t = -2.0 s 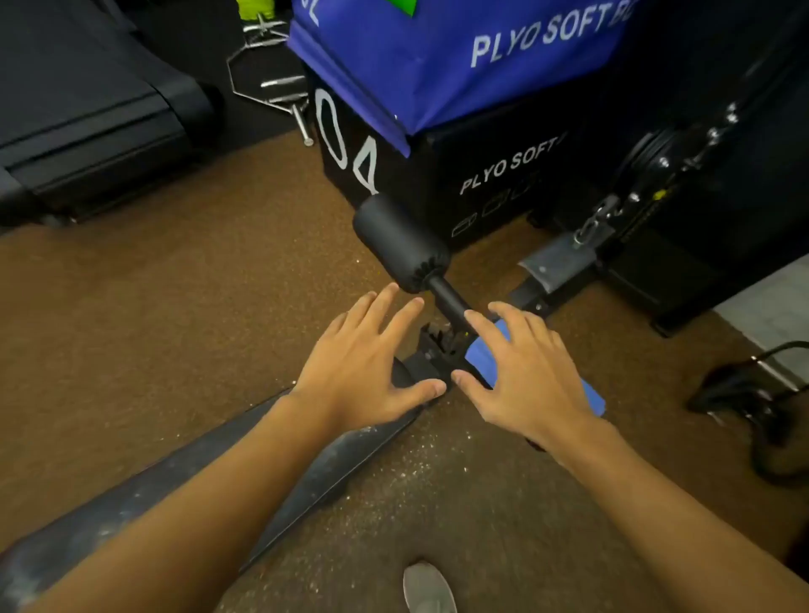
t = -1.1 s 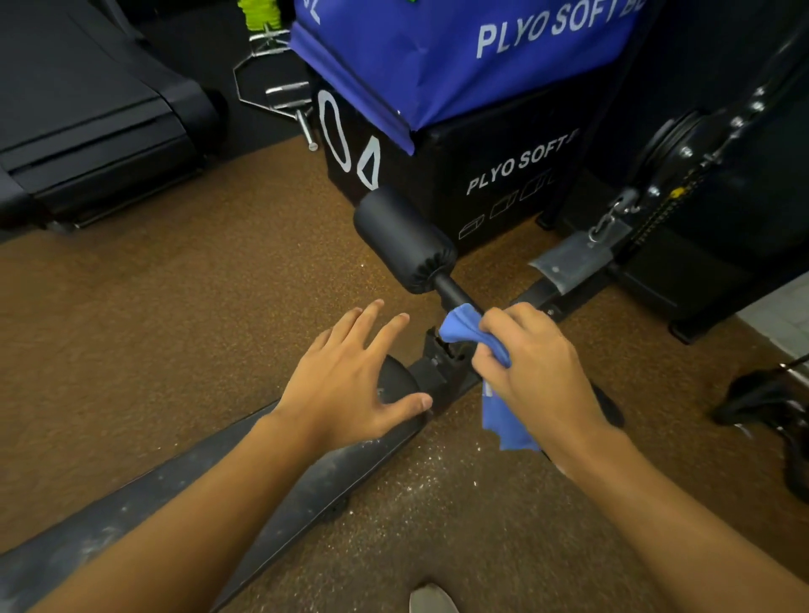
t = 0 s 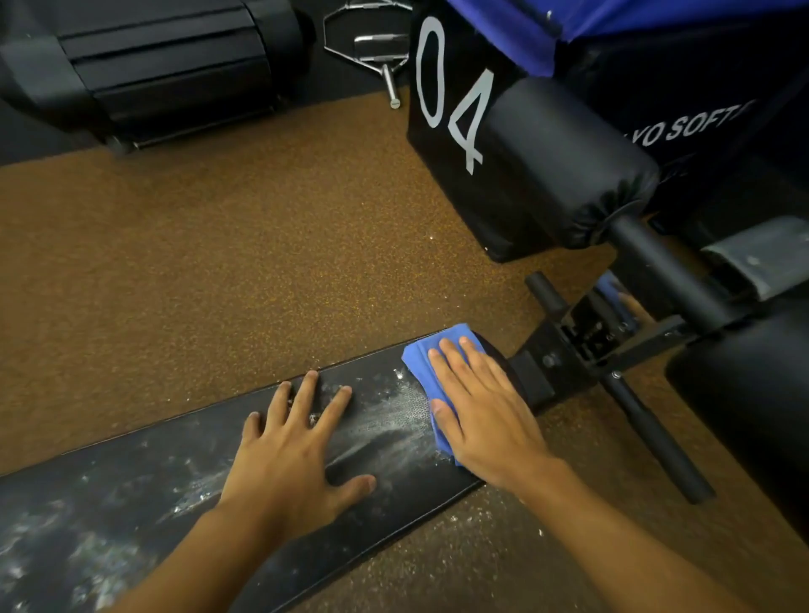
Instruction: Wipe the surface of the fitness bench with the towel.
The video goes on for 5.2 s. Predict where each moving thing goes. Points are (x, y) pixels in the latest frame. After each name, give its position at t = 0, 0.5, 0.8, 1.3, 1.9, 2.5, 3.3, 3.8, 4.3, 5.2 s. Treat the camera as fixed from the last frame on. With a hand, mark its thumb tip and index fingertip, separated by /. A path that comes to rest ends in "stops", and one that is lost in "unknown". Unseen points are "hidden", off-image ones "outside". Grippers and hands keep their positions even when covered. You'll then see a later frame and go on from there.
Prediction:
blue towel: (450, 386) (443, 369) (461, 381) (447, 359) (416, 370) (445, 388) (424, 411) (455, 425) (464, 402) (442, 394)
right hand: (437, 399)/(439, 351) (432, 364)/(432, 324) (459, 374)/(458, 333) (441, 349)/(439, 311) (411, 379)/(404, 337) (446, 394)/(430, 350) (425, 423)/(409, 375) (458, 441)/(444, 390) (460, 403)/(460, 355) (434, 391)/(441, 344)

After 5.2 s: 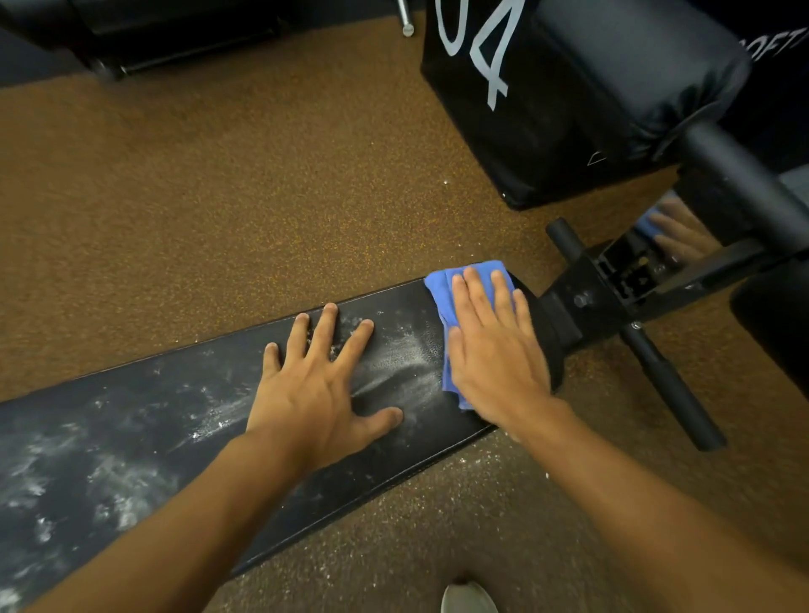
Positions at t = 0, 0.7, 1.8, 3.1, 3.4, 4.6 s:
blue towel: (471, 326) (462, 373) (454, 371) (452, 393) (430, 383) (425, 392)
left hand: (404, 411)/(367, 315) (354, 427)/(314, 323) stops
right hand: (460, 325)/(468, 278) (458, 388)/(451, 335) (443, 384)/(440, 332) (446, 413)/(438, 361) (418, 396)/(416, 343) (416, 412)/(411, 356)

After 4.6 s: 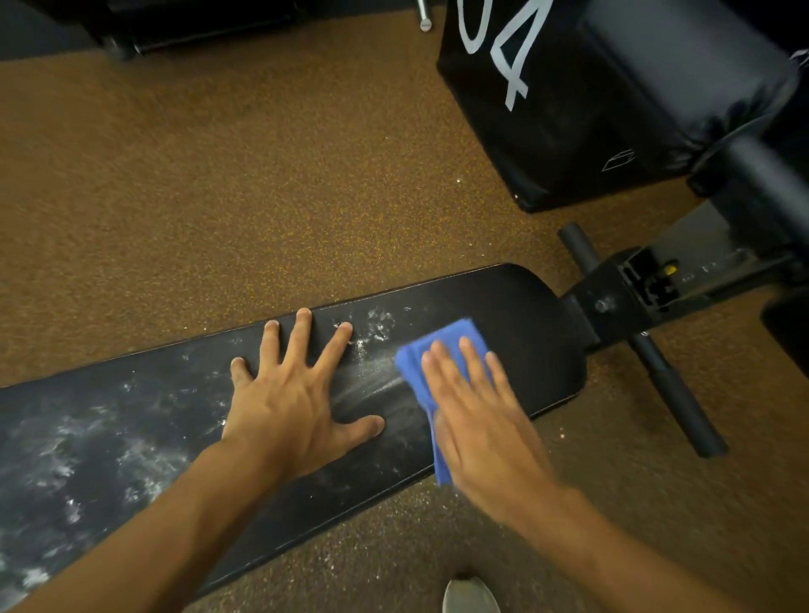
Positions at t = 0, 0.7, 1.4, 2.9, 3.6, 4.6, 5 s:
blue towel: (451, 389) (461, 366) (472, 344) (418, 356) (417, 313) (419, 356) (400, 358)
left hand: (386, 420)/(344, 319) (386, 420)/(345, 319) (387, 418)/(345, 319) (297, 446)/(254, 333) (285, 459)/(247, 342) stops
right hand: (442, 408)/(438, 354) (449, 371)/(454, 322) (470, 349)/(462, 305) (416, 368)/(398, 321) (401, 313)/(404, 275) (418, 367)/(401, 322) (400, 369)/(384, 325)

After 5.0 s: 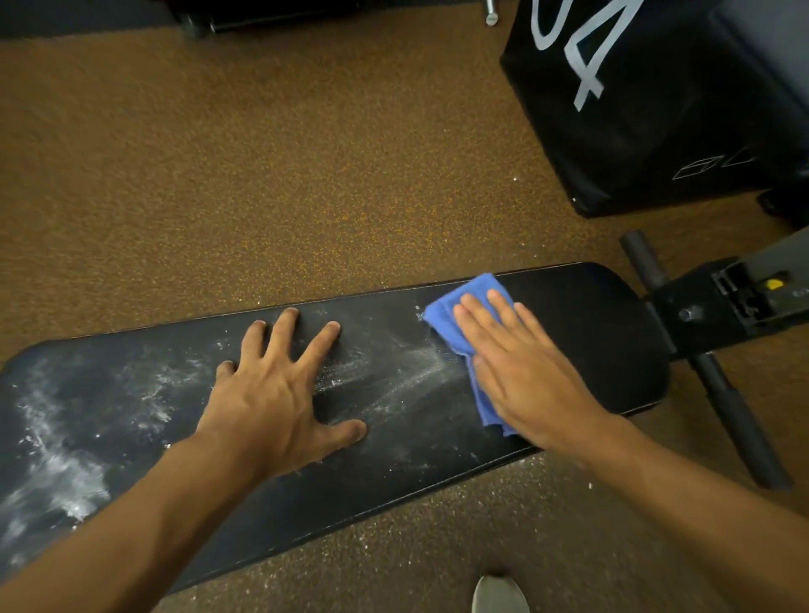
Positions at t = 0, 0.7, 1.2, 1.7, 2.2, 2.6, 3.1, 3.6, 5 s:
blue towel: (480, 346) (438, 334) (477, 340) (483, 312) (441, 310) (455, 318) (444, 363) (452, 419) (453, 404)
right hand: (481, 357)/(465, 311) (438, 348)/(424, 303) (478, 350)/(461, 305) (477, 312)/(473, 274) (431, 310)/(429, 270) (443, 319)/(446, 275) (435, 377)/(433, 326) (456, 443)/(440, 387) (453, 425)/(439, 370)

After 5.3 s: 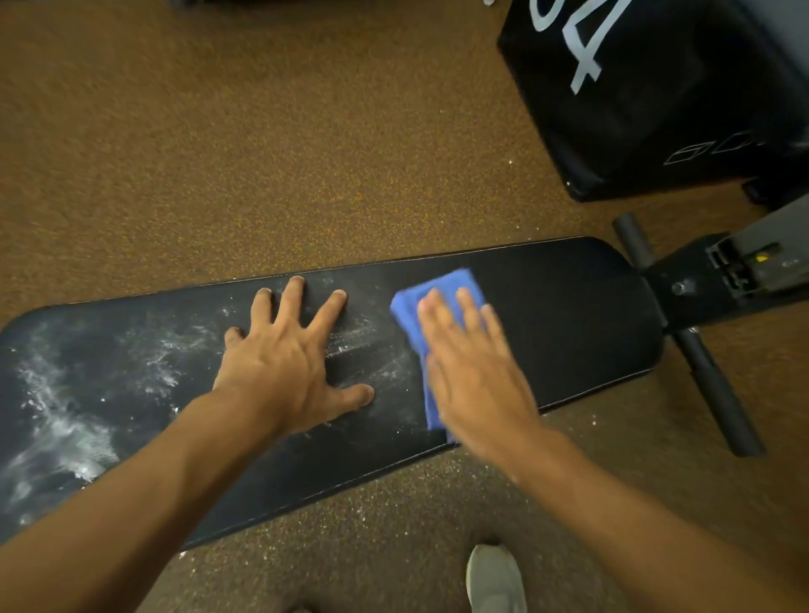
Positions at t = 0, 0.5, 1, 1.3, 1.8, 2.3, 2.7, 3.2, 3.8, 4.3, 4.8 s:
blue towel: (444, 346) (458, 383) (436, 379) (386, 391) (433, 388) (405, 363) (394, 354) (369, 423) (381, 372) (339, 429) (365, 441)
left hand: (378, 389)/(341, 283) (377, 390)/(340, 283) (289, 403)/(260, 293) (263, 409)/(229, 302) stops
right hand: (438, 354)/(435, 303) (462, 406)/(443, 354) (439, 402)/(421, 349) (386, 411)/(374, 355) (436, 412)/(414, 358) (401, 371)/(393, 321) (383, 363)/(380, 312) (377, 455)/(351, 399) (378, 389)/(366, 338) (346, 463)/(319, 403) (385, 481)/(347, 428)

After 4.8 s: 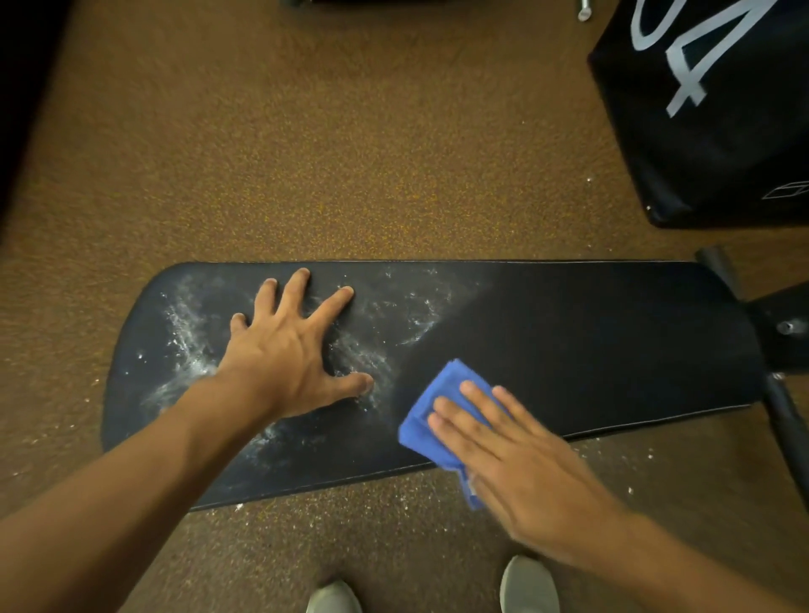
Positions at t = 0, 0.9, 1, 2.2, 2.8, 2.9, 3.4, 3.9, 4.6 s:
blue towel: (458, 427) (473, 368) (457, 355) (445, 295) (451, 346) (467, 304) (428, 295) (410, 334) (425, 292)
right hand: (474, 468)/(442, 412) (473, 383)/(460, 334) (444, 367)/(439, 318) (438, 297)/(436, 257) (454, 360)/(433, 313) (462, 307)/(456, 266) (417, 296)/(419, 254) (406, 350)/(396, 303) (416, 292)/(419, 252)

